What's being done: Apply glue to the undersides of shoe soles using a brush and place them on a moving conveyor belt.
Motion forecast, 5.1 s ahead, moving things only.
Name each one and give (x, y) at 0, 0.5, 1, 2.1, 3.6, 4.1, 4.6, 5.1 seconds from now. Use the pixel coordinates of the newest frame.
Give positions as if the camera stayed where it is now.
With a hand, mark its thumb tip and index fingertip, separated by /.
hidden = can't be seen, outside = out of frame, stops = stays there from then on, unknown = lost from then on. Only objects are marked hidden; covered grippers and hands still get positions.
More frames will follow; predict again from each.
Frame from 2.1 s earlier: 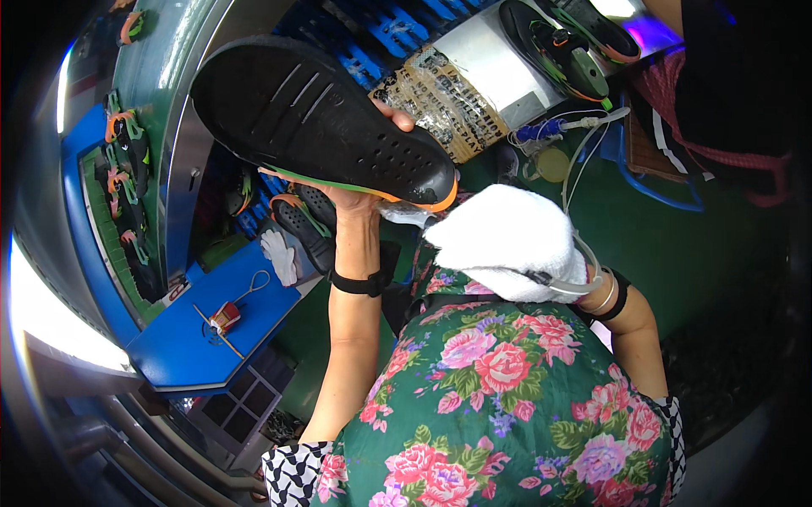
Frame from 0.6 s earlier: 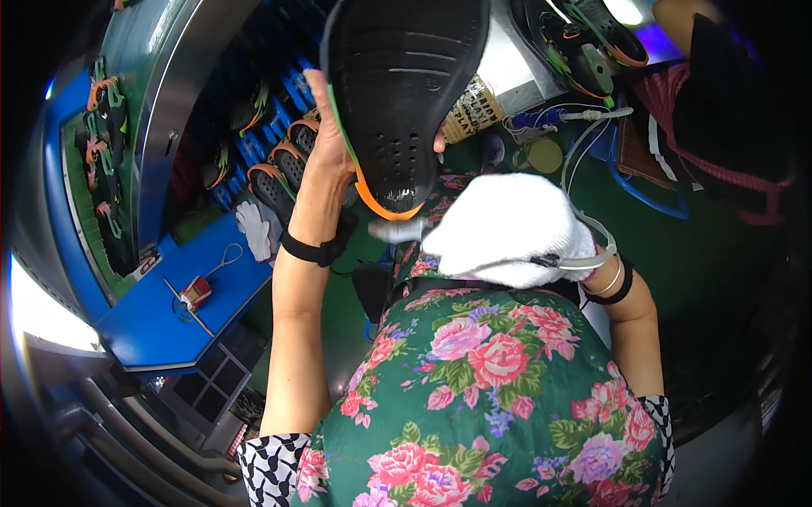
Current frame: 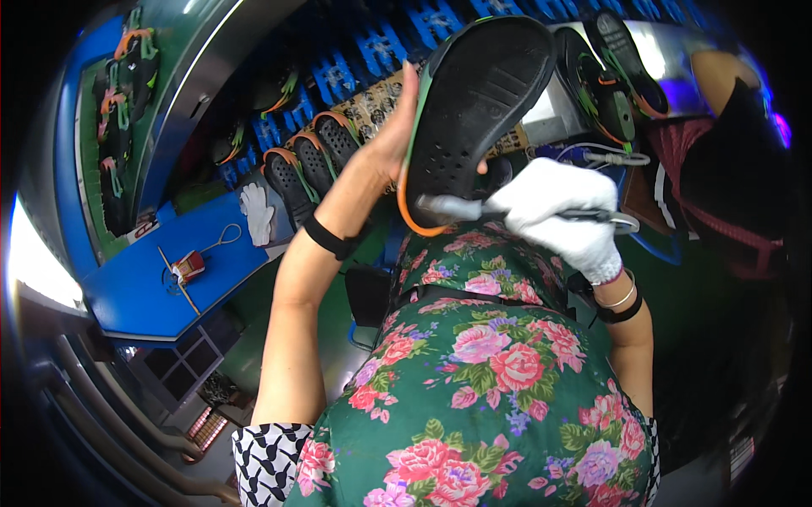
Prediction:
black shoe sole with orange and green trim: (467, 120) (458, 124) (452, 146) (442, 102) (362, 79) (388, 83) (437, 86) (490, 111)
glue brush with feed tube: (495, 209) (509, 162) (509, 167) (441, 159) (467, 194) (450, 244) (458, 238) (462, 227)
left hand: (399, 65)/(492, 103) (453, 139)/(477, 134) (399, 151)/(469, 130) (397, 129)/(471, 123) (327, 92)/(414, 41) (318, 93)/(454, 58) (349, 92)/(475, 94) (403, 83)/(464, 98)
right hand: (516, 229)/(519, 224) (515, 179)/(507, 164) (518, 182)/(516, 167) (461, 209)/(441, 183) (476, 229)/(470, 218) (466, 268)/(456, 262) (472, 269)/(462, 260) (472, 277)/(453, 260)

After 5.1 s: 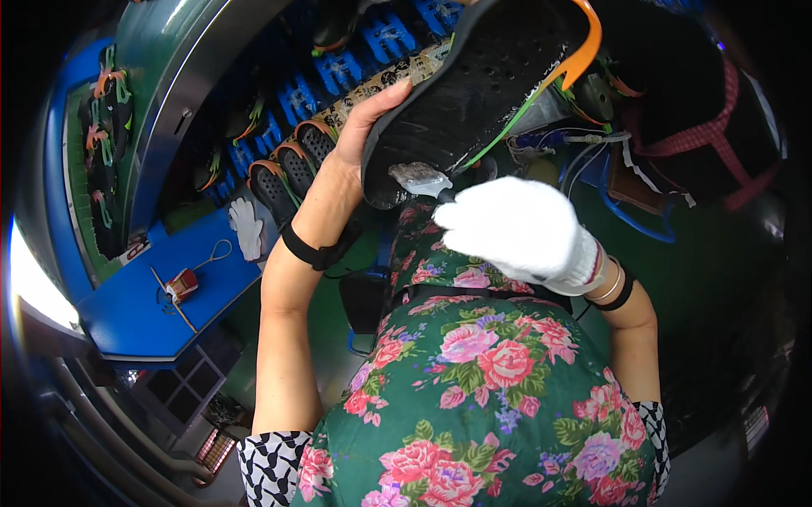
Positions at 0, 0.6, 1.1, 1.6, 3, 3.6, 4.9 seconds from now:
black shoe sole with orange and green trim: (472, 95) (442, 80) (443, 118) (326, 109) outside outside hidden
glue brush with feed tube: (457, 203) (461, 180) (515, 89) (562, 157) (499, 161) (499, 140) (500, 121)
left hand: (388, 76)/(446, 86) (372, 66)/(447, 65) (394, 107)/(466, 114) (282, 136)/(354, 110) (151, 37)/outside (179, 3)/(133, 12) unknown
right hand: (472, 252)/(452, 235) (475, 196)/(472, 189) (510, 107)/(490, 93) (581, 168)/(599, 160) (515, 163)/(504, 147) (515, 146)/(507, 126) (513, 128)/(511, 115)

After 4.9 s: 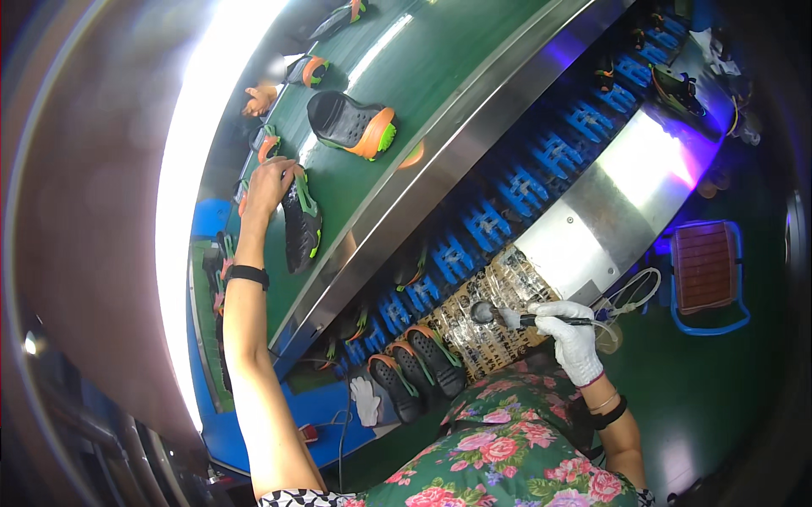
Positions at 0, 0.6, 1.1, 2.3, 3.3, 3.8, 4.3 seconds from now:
black shoe sole with orange and green trim: (350, 124) (350, 124) (350, 124) (344, 128) (413, 291) (515, 348) (527, 350)
glue brush with feed tube: (533, 319) (537, 318) (539, 318) (532, 345) (560, 359) (529, 374) (551, 362)
left hand: (291, 168)/(292, 164) (260, 229)/(238, 197) (281, 257)/(259, 226) (382, 165)/(349, 139) (404, 285)/(424, 286) (492, 352)/(515, 340) (464, 339)/(511, 303)
right hand: (543, 322)/(540, 312) (548, 317)/(544, 308) (548, 320)/(545, 310) (538, 347)/(534, 336) (572, 361)/(569, 347) (544, 385)/(536, 364) (564, 374)/(564, 361)

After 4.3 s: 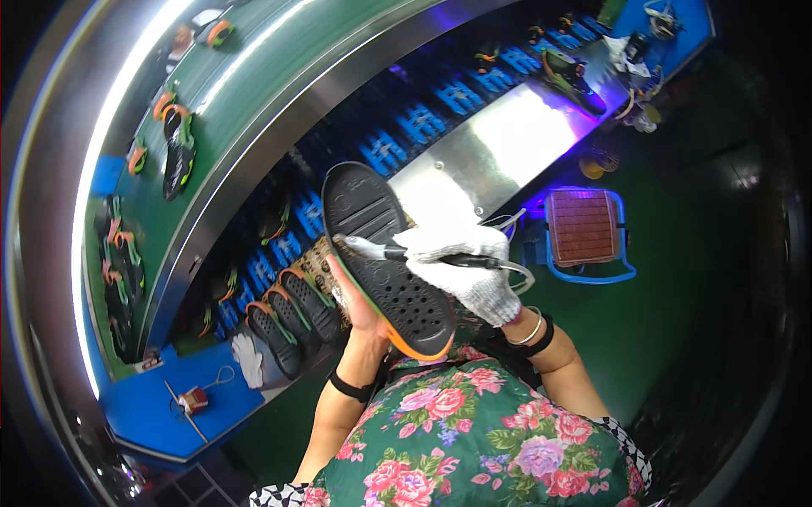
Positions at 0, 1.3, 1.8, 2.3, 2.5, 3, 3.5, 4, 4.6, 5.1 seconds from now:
black shoe sole with orange and green trim: (384, 264) (374, 268) (366, 265) (358, 262) (358, 261) (335, 253) (323, 249) (316, 244) (311, 239) (310, 231)
glue brush with feed tube: (400, 253) (385, 251) (374, 280) (382, 262) (378, 286) (385, 287) (387, 300) (398, 294) (405, 292) (407, 289)
left hand: (325, 259)/(368, 227) (326, 269)/(361, 239) (329, 281)/(370, 253) (311, 272)/(363, 246) (312, 266)/(367, 238) (291, 262)/(371, 236) (291, 261)/(357, 227) (317, 248)/(361, 230) (272, 260)/(354, 223) (301, 244)/(359, 215)
right hand: (415, 267)/(411, 251) (394, 287)/(380, 275) (394, 305)/(378, 292) (391, 300)/(377, 287) (397, 309)/(384, 296) (396, 314)/(384, 299) (400, 318)/(391, 309) (414, 313)/(405, 303) (420, 315)/(409, 304) (424, 309)/(415, 301)

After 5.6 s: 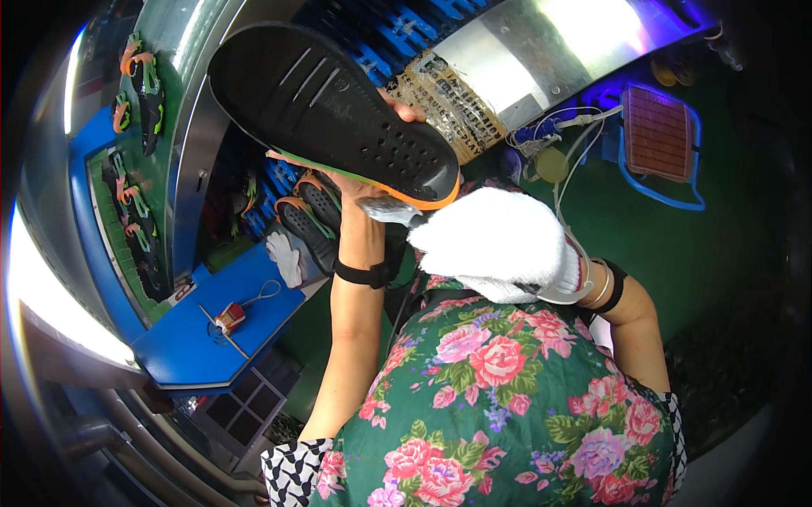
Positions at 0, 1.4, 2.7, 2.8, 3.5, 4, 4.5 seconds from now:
black shoe sole with orange and green trim: (332, 118) (354, 105) (430, 121) (438, 121) (481, 140) (446, 140) (436, 119)
glue brush with feed tube: (425, 224) (459, 221) (458, 240) (460, 248) (474, 230) (547, 152) (522, 162)
left hand: (318, 154)/(384, 100) (309, 125)/(396, 85) (341, 82)/(460, 82) (345, 82)/(463, 85) (451, 85)/(486, 115) (415, 117)/(477, 141) (421, 131)/(446, 119)
right hand: (451, 262)/(432, 258) (487, 244)/(480, 237) (489, 260)/(476, 257) (494, 267)/(483, 263) (504, 254)/(483, 253) (527, 163)/(525, 151) (506, 166)/(497, 162)

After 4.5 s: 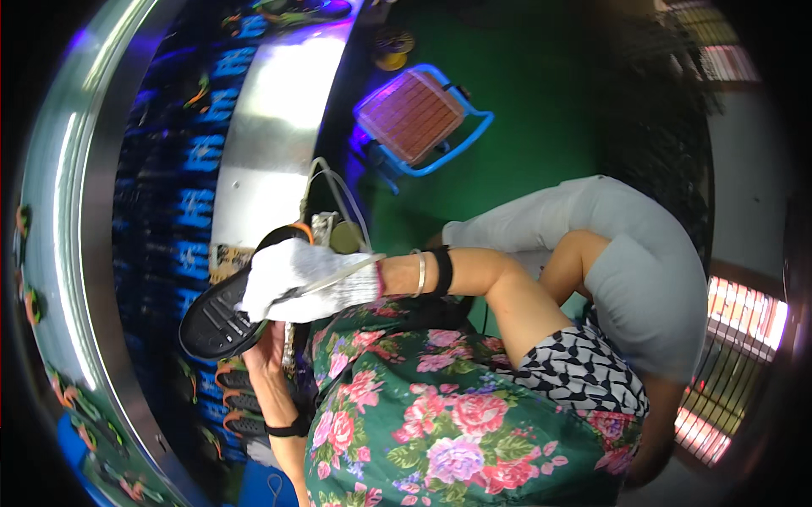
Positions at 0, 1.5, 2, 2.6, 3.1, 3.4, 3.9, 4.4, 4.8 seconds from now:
black shoe sole with orange and green trim: (241, 298) (222, 312) (199, 307) (180, 315) (184, 318) (183, 311) (188, 291) (220, 253) (230, 249)
glue brush with feed tube: (277, 299) (199, 335) (207, 324) (230, 326) (252, 356) (262, 353) (254, 338) (259, 325) (264, 326)
left hand: (239, 316)/(249, 290) (212, 339)/(224, 287) (191, 333)/(205, 264) (172, 338)/(185, 266) (173, 342)/(179, 270) (167, 340)/(189, 261) (164, 329)/(196, 255) (181, 286)/(208, 250) (194, 277)/(219, 257)
right hand: (270, 313)/(262, 317) (229, 341)/(202, 343) (240, 343)/(218, 350) (260, 335)/(240, 342) (273, 352)/(259, 354) (283, 354)/(272, 356) (278, 337)/(261, 340) (297, 332)/(273, 346) (309, 344)/(284, 353)

